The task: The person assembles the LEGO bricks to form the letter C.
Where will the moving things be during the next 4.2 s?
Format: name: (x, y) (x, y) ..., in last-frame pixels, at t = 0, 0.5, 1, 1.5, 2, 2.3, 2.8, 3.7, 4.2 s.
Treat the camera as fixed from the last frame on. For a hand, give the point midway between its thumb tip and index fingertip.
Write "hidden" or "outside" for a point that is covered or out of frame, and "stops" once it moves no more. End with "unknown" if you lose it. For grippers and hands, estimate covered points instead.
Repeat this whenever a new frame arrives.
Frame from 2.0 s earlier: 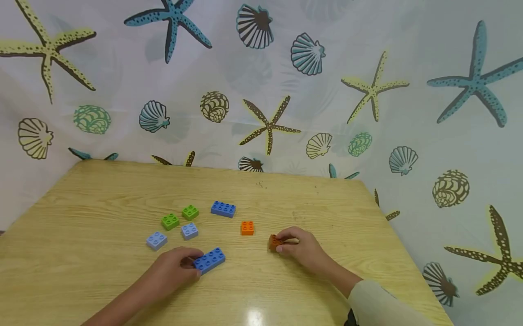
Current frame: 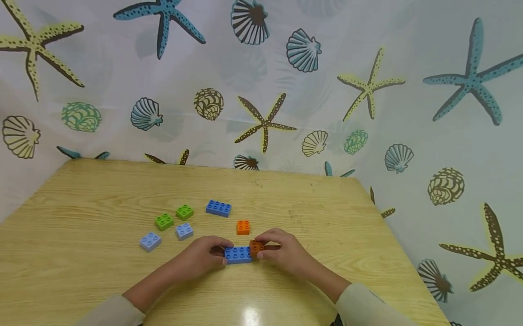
light blue square brick: (150, 241) (150, 241) (150, 241) (150, 241) (150, 241) (151, 241) (151, 240) (178, 243) (217, 249)
left hand: (221, 245) (221, 244) (221, 244) (222, 244) (216, 237) (191, 229) (155, 228) (176, 232) (212, 238)

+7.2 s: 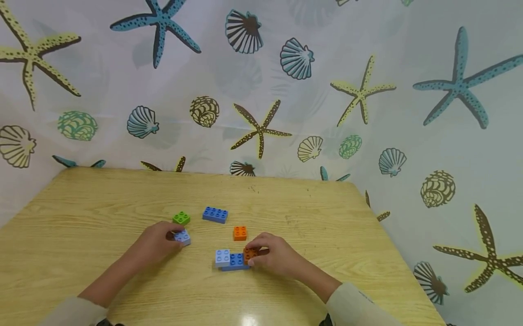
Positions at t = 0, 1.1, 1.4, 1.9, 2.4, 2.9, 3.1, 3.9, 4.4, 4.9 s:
light blue square brick: (183, 238) (220, 251) (223, 252) stops
green square brick: (160, 228) (160, 228) (160, 228) (160, 228) (160, 228) (160, 228) (160, 228) (162, 228) (171, 232) (202, 240)
left hand: (180, 230) (213, 240) (216, 241) (217, 243) (216, 240) (184, 220) (172, 215) (162, 219) (170, 222) (196, 228)

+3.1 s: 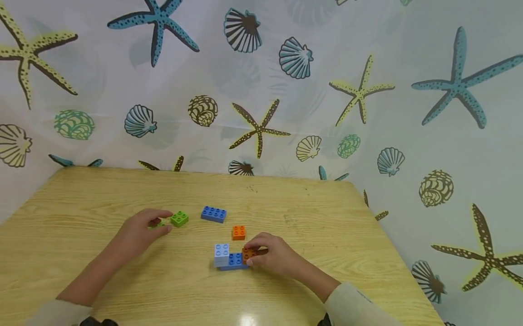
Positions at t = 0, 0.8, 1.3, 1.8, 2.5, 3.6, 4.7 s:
green square brick: (157, 225) (160, 228) (169, 231) (200, 239) (221, 246) stops
left hand: (170, 215) (160, 219) (169, 222) (195, 228) (215, 234) (201, 222) (179, 208)

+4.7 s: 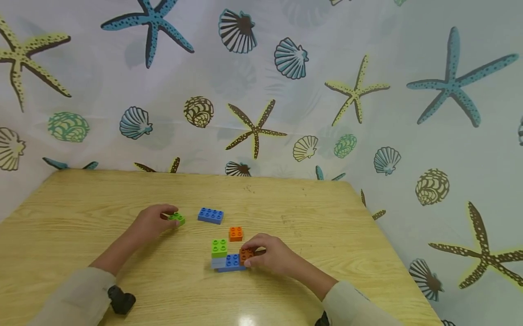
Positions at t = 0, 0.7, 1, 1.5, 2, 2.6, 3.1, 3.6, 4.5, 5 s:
green square brick: (177, 218) (180, 222) (187, 224) (207, 233) (218, 242) stops
left hand: (176, 210) (177, 213) (183, 215) (201, 222) (210, 229) (214, 230) (214, 233) (214, 232) (208, 232) (207, 234)
right hand: (232, 246) (231, 246) (231, 246) (231, 246) (231, 246) (231, 246) (231, 246) (231, 245) (212, 233) (212, 233)

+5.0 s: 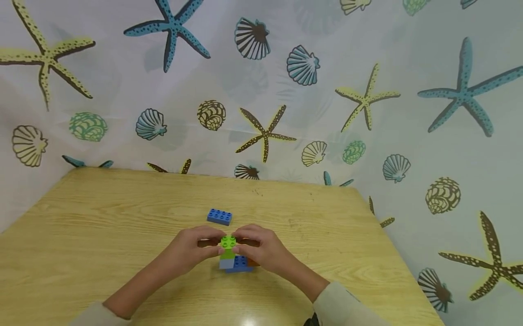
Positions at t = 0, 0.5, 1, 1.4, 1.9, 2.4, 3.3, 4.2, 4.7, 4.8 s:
long blue brick: (219, 216) (219, 216) (219, 216) (219, 216) (219, 216) (219, 216) (224, 218) (235, 222) (246, 225) (247, 228)
right hand: (221, 234) (223, 233) (224, 231) (225, 212) (219, 208) (213, 209) (217, 211) (228, 217) (239, 220) (240, 223)

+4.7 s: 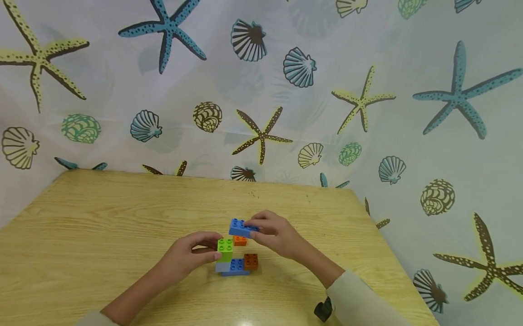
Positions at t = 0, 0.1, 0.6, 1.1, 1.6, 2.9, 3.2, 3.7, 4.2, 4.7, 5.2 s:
long blue brick: (243, 228) (243, 231) (241, 239) stops
left hand: (213, 235) (213, 235) (213, 235) (214, 235) (214, 236) (214, 235) (217, 231) (225, 231) stops
right hand: (235, 223) (236, 225) (234, 233) (233, 234) (234, 234) (234, 234) (241, 224) (245, 216) (232, 227) stops

